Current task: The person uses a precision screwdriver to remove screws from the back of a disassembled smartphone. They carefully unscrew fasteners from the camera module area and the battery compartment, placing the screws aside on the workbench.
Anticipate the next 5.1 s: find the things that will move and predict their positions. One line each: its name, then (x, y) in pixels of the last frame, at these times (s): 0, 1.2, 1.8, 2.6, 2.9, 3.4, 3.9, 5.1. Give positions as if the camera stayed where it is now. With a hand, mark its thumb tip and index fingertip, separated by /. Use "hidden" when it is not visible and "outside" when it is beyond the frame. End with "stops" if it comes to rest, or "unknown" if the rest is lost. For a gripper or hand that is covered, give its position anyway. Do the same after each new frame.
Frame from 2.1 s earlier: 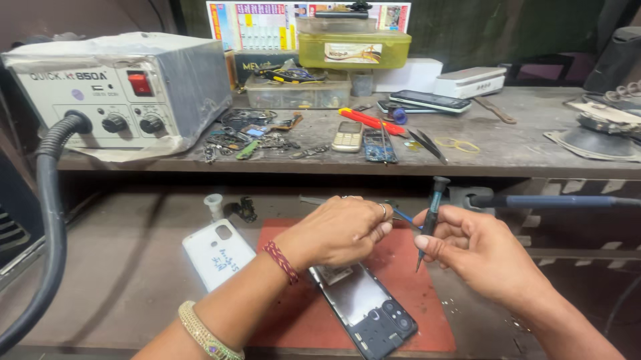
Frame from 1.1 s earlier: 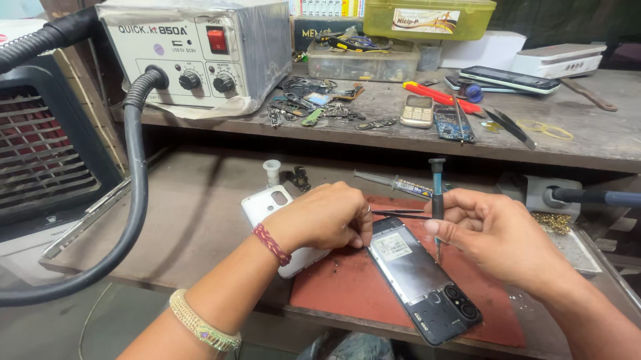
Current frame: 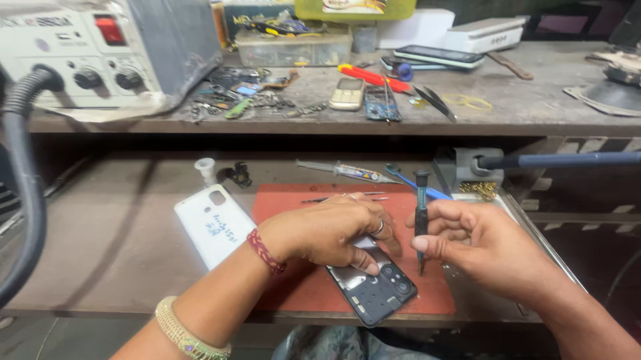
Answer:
black and teal precision screwdriver: (422, 220) (424, 242) (430, 246) (438, 245) (441, 250) (430, 250) (430, 252) (425, 247)
left hand: (370, 277)/(396, 258) (383, 288)/(400, 268) (431, 238)/(457, 212) (462, 264)/(418, 236) (440, 241)/(453, 225) (448, 260)/(426, 230) (463, 265)/(429, 231) (442, 239)/(460, 226)
right hand: (413, 241)/(416, 237) (419, 269)/(406, 257) (424, 274)/(413, 267) (423, 276)/(453, 280) (429, 276)/(420, 268) (427, 276)/(426, 271) (420, 275)/(443, 277) (416, 266)/(404, 220)

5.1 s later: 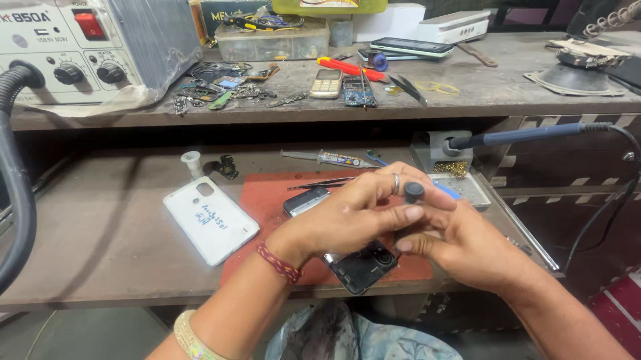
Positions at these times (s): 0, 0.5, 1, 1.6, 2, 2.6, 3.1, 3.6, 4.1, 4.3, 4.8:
black and teal precision screwdriver: (406, 222) (416, 220) (419, 225) (416, 223) (415, 226) (408, 220) (412, 221) (411, 224) (413, 221) (404, 225) (423, 230)
left hand: (421, 212)/(436, 200) (442, 228)/(410, 201) (420, 212)/(443, 202) (433, 227)/(408, 199) (445, 235)/(402, 207) (420, 223)/(394, 202) (444, 235)/(402, 207) (432, 209)/(448, 208) (445, 225)/(430, 208) (431, 234)/(381, 205) (436, 230)/(430, 213)
right hand: (399, 241)/(386, 199) (402, 246)/(408, 243) (412, 249)/(397, 235) (405, 248)/(415, 248) (415, 247)/(425, 254) (407, 249)/(396, 247) (403, 249)/(404, 247) (407, 243)/(397, 233) (403, 244)/(401, 243) (401, 249)/(413, 247) (419, 253)/(413, 249)

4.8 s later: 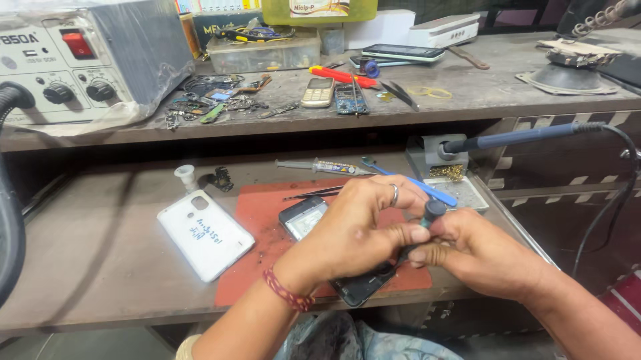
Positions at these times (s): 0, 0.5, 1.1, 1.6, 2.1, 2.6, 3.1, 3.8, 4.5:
black and teal precision screwdriver: (418, 235) (402, 225) (399, 220) (399, 228) (408, 229) (406, 228) (399, 225) (396, 233) (398, 228)
left hand: (429, 236)/(422, 218) (420, 236)/(385, 211) (406, 208)/(421, 194) (420, 228)/(389, 194) (409, 212)/(425, 198) (418, 219)/(410, 196) (419, 220)/(400, 196) (406, 222)/(425, 212) (426, 230)/(379, 209)
right hand: (416, 258)/(410, 254) (394, 253)/(424, 256) (398, 241)/(387, 233) (394, 252)/(408, 250) (403, 250)/(392, 239) (409, 245)/(398, 236) (399, 248)/(389, 236) (394, 246)/(369, 208) (393, 256)/(399, 246)

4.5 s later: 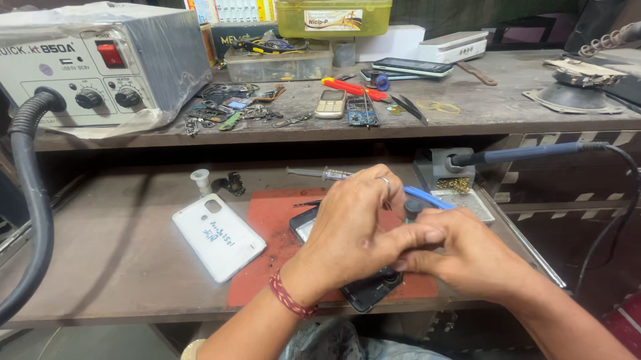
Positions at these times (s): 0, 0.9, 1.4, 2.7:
left hand: (435, 240)/(389, 219) (414, 250)/(385, 220) (429, 251)/(389, 229) (381, 243)/(384, 225)
right hand: (401, 265)/(407, 256) (408, 263)/(399, 264) (408, 264)/(409, 262) (406, 250)/(395, 236)

